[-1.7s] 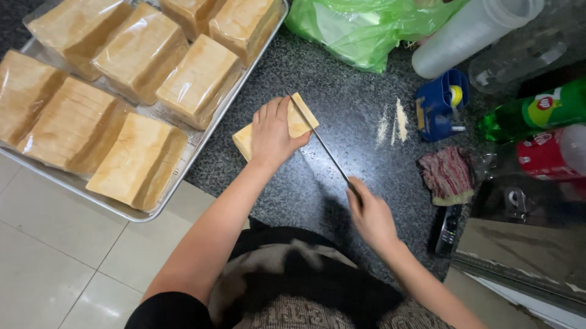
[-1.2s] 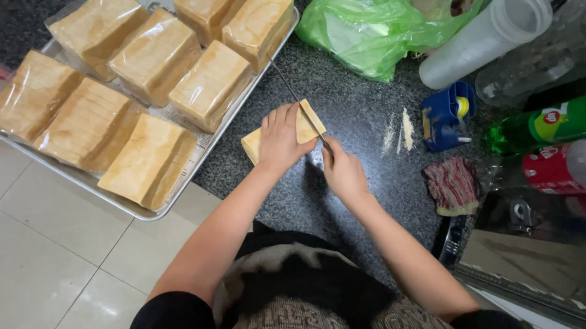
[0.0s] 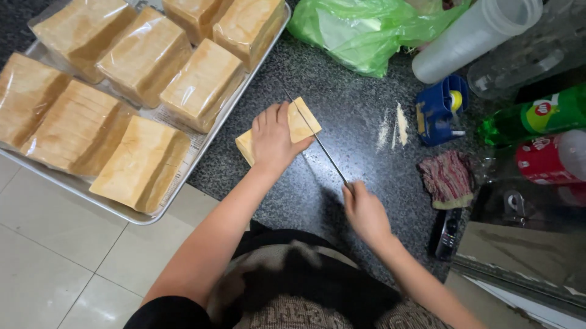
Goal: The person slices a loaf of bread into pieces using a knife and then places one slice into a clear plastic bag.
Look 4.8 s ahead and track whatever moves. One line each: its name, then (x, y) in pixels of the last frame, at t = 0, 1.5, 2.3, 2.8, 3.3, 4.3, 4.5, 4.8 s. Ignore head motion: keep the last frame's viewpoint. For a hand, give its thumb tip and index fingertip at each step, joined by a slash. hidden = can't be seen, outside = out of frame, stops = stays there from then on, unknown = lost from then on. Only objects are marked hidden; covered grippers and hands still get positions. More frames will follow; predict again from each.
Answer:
long bread knife: (327, 154) (297, 110) (296, 110) (331, 165) (315, 141) (331, 169) (329, 166) (302, 126)
left hand: (309, 140)/(285, 101) (297, 149)/(281, 109) (299, 149)/(281, 109) (297, 147)/(282, 108) (298, 150)/(282, 110) stops
right hand: (344, 190)/(352, 193) (317, 149)/(326, 152) (317, 148)/(326, 151) (348, 202)/(353, 202) (331, 173)/(337, 173) (350, 206)/(355, 204) (345, 199)/(350, 197) (323, 162)/(329, 162)

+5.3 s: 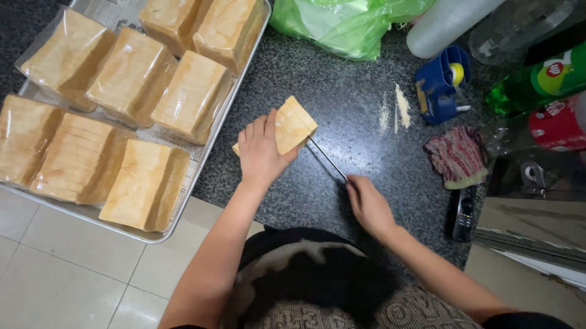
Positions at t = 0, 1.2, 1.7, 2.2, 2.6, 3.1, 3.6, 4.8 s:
long bread knife: (325, 156) (304, 135) (317, 147) (327, 160) (324, 119) (326, 127) (318, 149) (328, 161)
right hand: (348, 189)/(350, 179) (326, 165)/(323, 152) (336, 177)/(333, 164) (351, 198)/(347, 182) (351, 175)/(352, 159) (352, 178)/(353, 161) (349, 193)/(348, 176) (362, 205)/(362, 190)

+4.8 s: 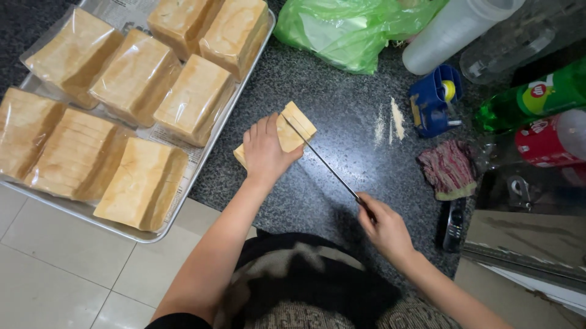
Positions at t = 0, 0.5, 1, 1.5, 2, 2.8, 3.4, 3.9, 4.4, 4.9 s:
long bread knife: (328, 166) (304, 141) (313, 152) (326, 167) (292, 131) (292, 134) (317, 161) (315, 159) (299, 143) (320, 167)
left hand: (300, 149)/(274, 113) (298, 148)/(273, 112) (300, 149)/(275, 114) (300, 149)/(272, 112) (300, 147)/(275, 112) (288, 162)/(268, 122) stops
right hand: (360, 210)/(360, 195) (327, 173)/(326, 159) (333, 182)/(332, 167) (352, 201)/(352, 186) (318, 164)/(317, 151) (316, 164)/(315, 150) (341, 192)/(341, 181) (335, 187)/(335, 177) (317, 168)/(317, 159) (345, 199)/(344, 188)

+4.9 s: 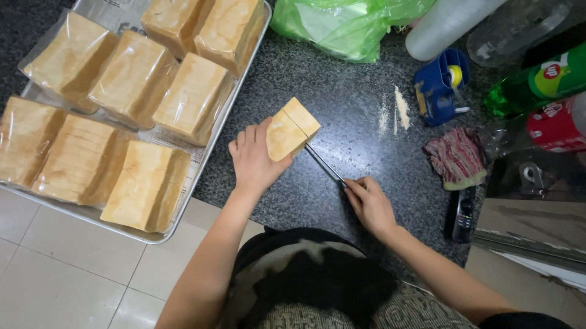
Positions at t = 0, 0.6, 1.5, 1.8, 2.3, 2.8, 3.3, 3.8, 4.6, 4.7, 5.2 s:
long bread knife: (321, 161) (323, 143) (374, 168) (374, 166) (371, 171) (383, 162) (389, 168) (397, 171) (390, 173) (389, 175) (382, 172)
left hand: (288, 156)/(268, 117) (289, 160)/(250, 128) (252, 176)/(231, 152) (253, 176)/(236, 152) (251, 176)/(237, 154) (258, 174)/(244, 152) (256, 173)/(243, 149) (255, 168)/(243, 147) (249, 168)/(234, 150) (247, 165)/(232, 147) (257, 181)/(242, 160)
right hand: (347, 193)/(345, 181) (354, 189)/(354, 178) (401, 198)/(403, 192) (401, 196)/(403, 190) (399, 201)/(402, 194) (406, 190)/(408, 185) (408, 193)/(408, 188) (408, 191)/(408, 183) (403, 192)/(404, 184) (401, 193)/(404, 186) (404, 200)/(409, 193)

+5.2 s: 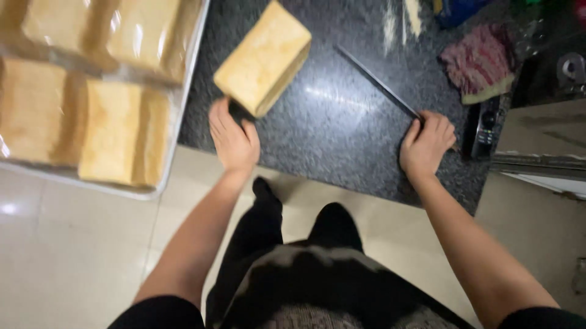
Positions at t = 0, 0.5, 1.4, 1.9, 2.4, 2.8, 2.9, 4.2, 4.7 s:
long bread knife: (389, 93) (385, 106) (347, 64) (314, 75) (331, 94) (280, 46) (284, 52) (276, 49) (327, 95)
unwrapped bread loaf: (263, 59) (263, 59) (281, 67) (277, 64) (275, 64) stops
left hand: (245, 120)/(224, 97) (241, 123)/(216, 103) (298, 85)/(264, 37) (297, 76)/(262, 34) (294, 75)/(261, 34) (292, 74)/(257, 32) (292, 74)/(258, 32) (286, 78)/(256, 34) (289, 83)/(254, 39)
right hand: (415, 123)/(421, 113) (414, 132)/(416, 125) (378, 137)/(379, 111) (354, 124)/(353, 102) (367, 139)/(365, 117) (318, 91)/(314, 70) (321, 95)/(318, 73) (317, 94)/(312, 75) (357, 130)/(352, 112)

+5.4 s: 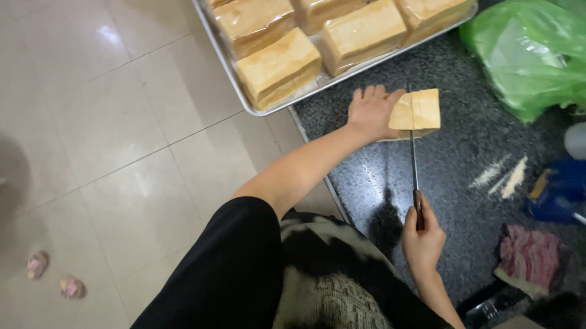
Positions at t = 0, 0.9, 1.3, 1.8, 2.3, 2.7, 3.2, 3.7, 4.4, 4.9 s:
long bread knife: (414, 159) (418, 122) (425, 154) (428, 152) (428, 129) (424, 156) (425, 178) (422, 168) (421, 177) (420, 174)
left hand: (395, 136)/(403, 93) (375, 126)/(374, 75) (381, 136)/(375, 81) (382, 139)/(374, 89) (381, 140)/(377, 92) stops
right hand: (412, 209)/(420, 195) (422, 169)/(426, 153) (428, 192)/(433, 179) (426, 203)/(434, 192) (423, 175)/(433, 164) (421, 196)/(430, 183) (422, 224)/(430, 211) (418, 214)/(427, 203) (418, 222)/(427, 210) (418, 217)/(426, 206)

